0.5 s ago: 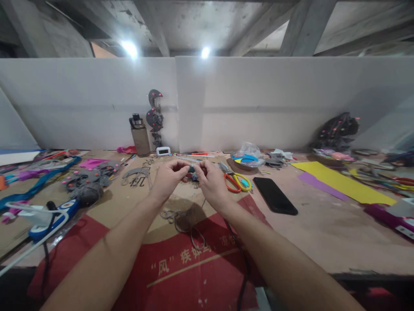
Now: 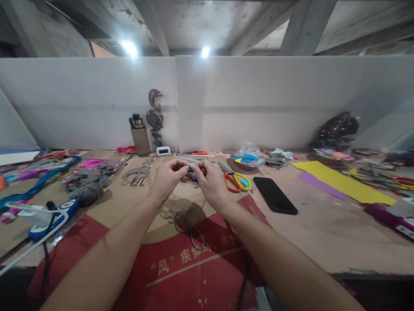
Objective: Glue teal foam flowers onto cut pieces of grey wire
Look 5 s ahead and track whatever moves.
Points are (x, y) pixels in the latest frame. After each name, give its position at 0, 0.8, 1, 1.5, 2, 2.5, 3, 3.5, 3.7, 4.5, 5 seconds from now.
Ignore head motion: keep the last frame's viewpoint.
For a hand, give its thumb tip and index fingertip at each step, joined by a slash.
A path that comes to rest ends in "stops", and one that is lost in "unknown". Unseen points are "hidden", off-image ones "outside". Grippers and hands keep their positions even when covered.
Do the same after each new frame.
teal foam flower: (191, 169) (191, 170) (192, 170) (191, 169) (190, 166) (191, 166) (167, 152) (164, 150) (165, 151) (167, 152) (169, 152)
long grey wire: (184, 221) (185, 221) (185, 221) (184, 221) (184, 221) (182, 219) (179, 213) (173, 215) (172, 215) (171, 210) (170, 210)
blue hot glue gun: hidden hidden hidden hidden hidden hidden (205, 176) (201, 179) (201, 177) (195, 160) (193, 161)
left hand: (191, 167)/(189, 168) (191, 168)/(192, 169) (192, 169)/(193, 169) (192, 166)/(192, 169) (189, 163)/(189, 165) (192, 164)/(191, 166) (163, 149)/(162, 150) (158, 150)/(158, 150) (160, 150)/(160, 150) (163, 151)/(164, 151) (166, 151)/(167, 152)
right hand: (194, 165)/(195, 171) (194, 166)/(196, 172) (195, 166)/(197, 171) (194, 167)/(195, 171) (194, 168)/(195, 172) (194, 166)/(196, 172) (179, 184)/(175, 189) (203, 185)/(207, 182) (205, 185)/(206, 184) (192, 173)/(190, 169) (190, 173)/(189, 170)

